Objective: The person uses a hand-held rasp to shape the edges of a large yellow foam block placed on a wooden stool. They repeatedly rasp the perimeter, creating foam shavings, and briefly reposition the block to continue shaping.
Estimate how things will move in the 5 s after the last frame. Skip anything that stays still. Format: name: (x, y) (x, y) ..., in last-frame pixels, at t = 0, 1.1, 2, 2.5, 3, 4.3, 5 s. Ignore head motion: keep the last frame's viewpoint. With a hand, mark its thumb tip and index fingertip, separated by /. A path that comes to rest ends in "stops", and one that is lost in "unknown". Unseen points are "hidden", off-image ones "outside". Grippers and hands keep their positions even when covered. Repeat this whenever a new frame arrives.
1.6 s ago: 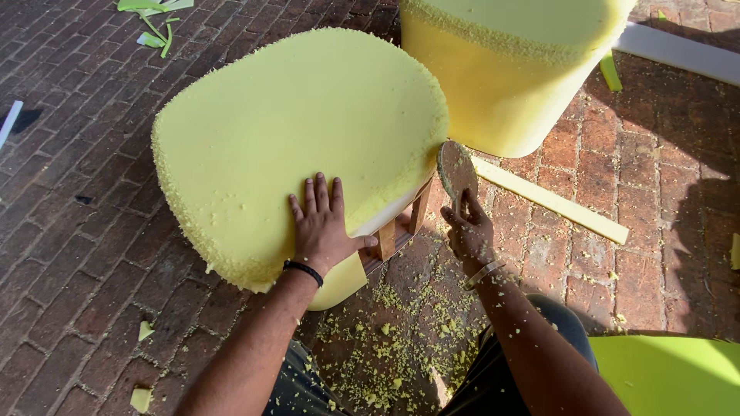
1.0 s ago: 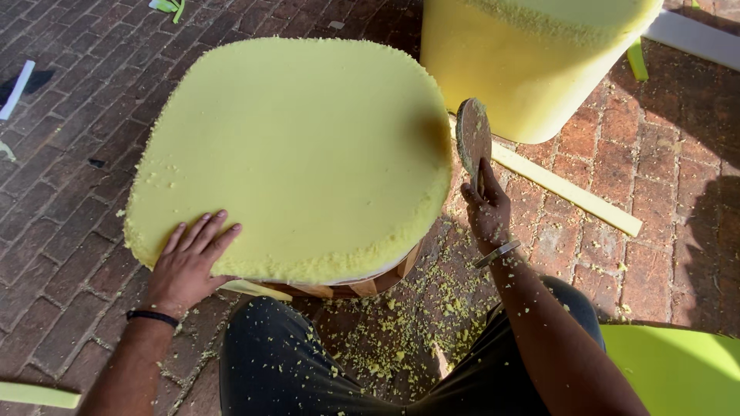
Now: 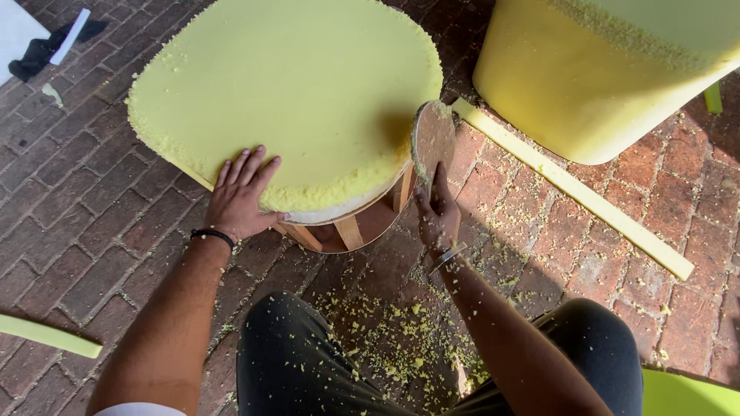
round wooden paddle rasp: (434, 144) (400, 147) (460, 163) (440, 89) (440, 89) (379, 171) (388, 156)
yellow foam-covered wooden stool: (289, 113) (283, 71) (302, 47) (289, 65) (292, 54) (221, 95) (211, 109)
left hand: (282, 218)/(275, 157) (284, 201)/(272, 132) (364, 181)/(348, 121) (323, 169)/(293, 125) (324, 164)/(296, 121) (275, 216)/(260, 171) (341, 217)/(314, 162)
right hand: (411, 188)/(436, 160) (383, 184)/(404, 165) (439, 196)/(460, 180) (426, 124)/(439, 114) (427, 123)/(444, 111) (376, 202)/(390, 179) (390, 198)/(399, 177)

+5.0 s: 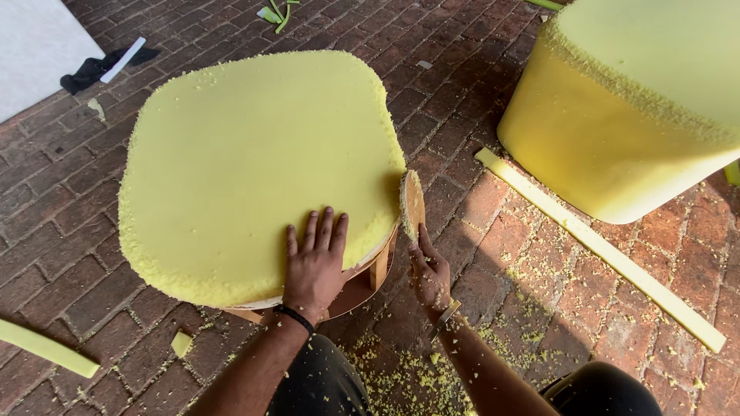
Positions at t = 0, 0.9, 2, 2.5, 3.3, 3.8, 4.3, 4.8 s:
round wooden paddle rasp: (413, 208) (360, 223) (357, 214) (360, 236) (375, 284) (428, 387) (352, 409) outside
yellow foam-covered wooden stool: (262, 181) (244, 174) (239, 203) (337, 135) stops
left hand: (363, 267)/(342, 211) (292, 213)/(252, 181) (317, 212)/(288, 179) (315, 215)/(287, 181) (321, 245)/(295, 208) outside outside outside
right hand: (413, 250)/(422, 228) (367, 246)/(375, 216) (376, 223)/(371, 212) (373, 275)/(375, 244) (383, 329)/(400, 289) outside outside outside/(413, 390)

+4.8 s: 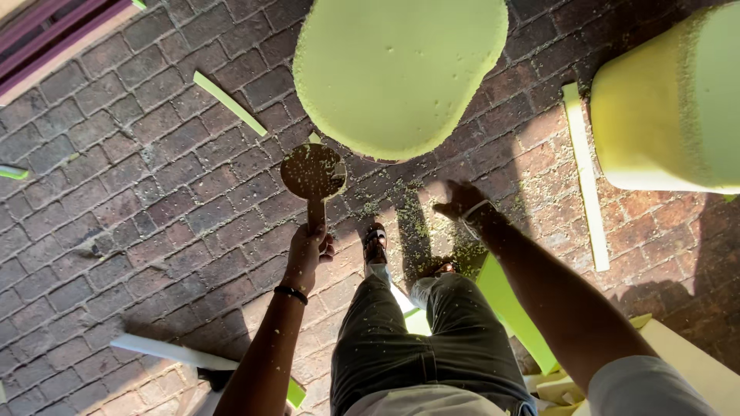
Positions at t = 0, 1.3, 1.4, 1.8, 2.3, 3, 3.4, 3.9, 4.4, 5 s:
round wooden paddle rasp: (313, 178) outside outside outside outside outside outside outside outside outside
left hand: (324, 222)/(328, 225) outside outside outside outside outside outside outside outside outside
right hand: (430, 205)/(437, 182) (632, 6)/(627, 11) outside/(648, 0) outside outside outside outside outside outside outside

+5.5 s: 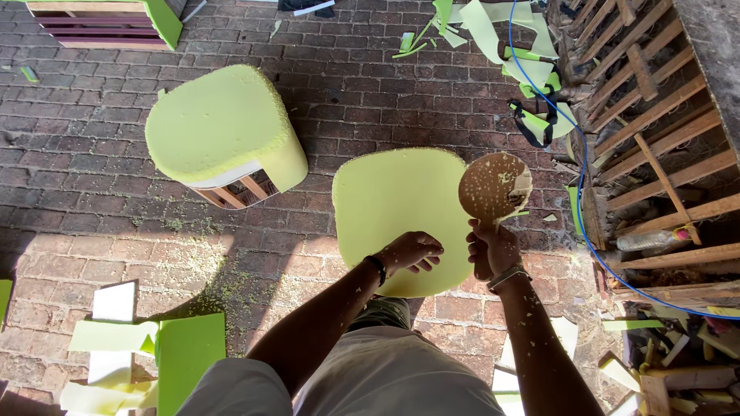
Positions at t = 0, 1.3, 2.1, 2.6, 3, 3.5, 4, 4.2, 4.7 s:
round wooden paddle rasp: (495, 193) (450, 183) (407, 169) (375, 150) (390, 145) (395, 122) (381, 105) (365, 112) (360, 125)
left hand: (440, 250)/(439, 250) (360, 205)/(364, 216) (364, 232)/(366, 234) (325, 209)/(330, 209) (331, 205)/(325, 202) (341, 206)/(338, 212) (381, 208)/(379, 216) (375, 214)/(373, 221) (346, 230)/(346, 232)
right hand: (475, 227)/(470, 224) (441, 210)/(440, 214) (414, 193)/(414, 198) (383, 174)/(386, 177) (399, 170)/(399, 172) (405, 148)/(400, 145) (399, 122)/(392, 124) (386, 126)/(383, 129) (378, 140)/(379, 142)

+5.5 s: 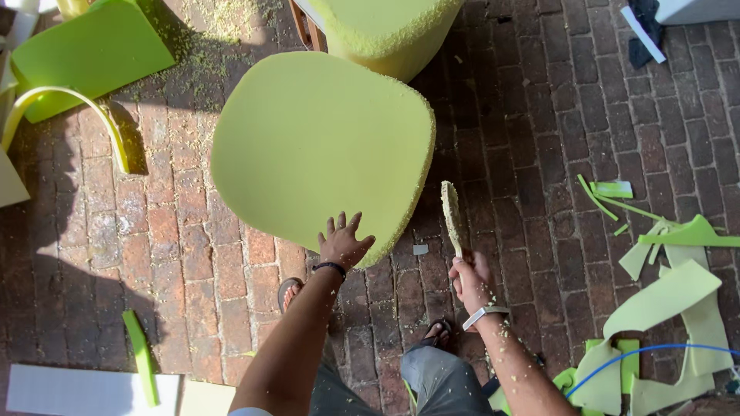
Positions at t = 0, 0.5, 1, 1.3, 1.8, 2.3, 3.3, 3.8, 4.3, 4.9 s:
round wooden paddle rasp: (451, 220) (413, 196) (395, 205) (397, 196) (402, 206) (397, 227) (382, 242) (382, 228) (392, 219) (413, 190)
left hand: (373, 239)/(359, 211) (354, 215)/(333, 188) (351, 210)/(334, 182) stops
right hand: (457, 263)/(459, 261) (415, 229)/(425, 209) (399, 226)/(404, 209) (402, 220)/(409, 203) (395, 230)/(398, 219) (394, 248)/(401, 231) (381, 262)/(390, 246) (386, 255)/(393, 238) (389, 248)/(400, 232) (401, 216)/(406, 204)

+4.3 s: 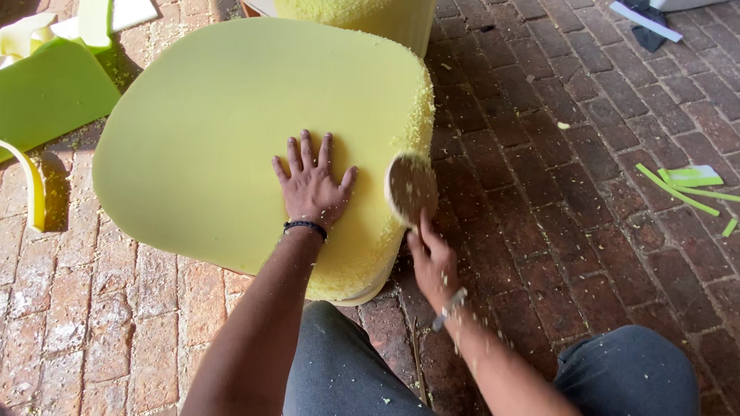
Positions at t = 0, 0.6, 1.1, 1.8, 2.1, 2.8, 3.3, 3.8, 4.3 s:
round wooden paddle rasp: (412, 192) (434, 145) (425, 155) (468, 209) (456, 207) (448, 141) (450, 154) (446, 136) (448, 142)
yellow foam-covered wooden stool: (266, 156) (266, 156) (266, 156) (274, 147) (289, 149) stops
left hand: (355, 170)/(326, 133) (354, 171)/(324, 135) (352, 169)/(322, 133) (369, 286)/(376, 217) (405, 198)/(394, 155) (396, 185)/(386, 145) stops
right hand: (416, 237)/(427, 214) (425, 186)/(427, 176) (418, 204)/(429, 186) (458, 264)/(470, 240) (459, 246)/(469, 219) (455, 185)/(458, 173) (455, 199)/(458, 187) (454, 181)/(460, 164) (456, 182)/(459, 173)

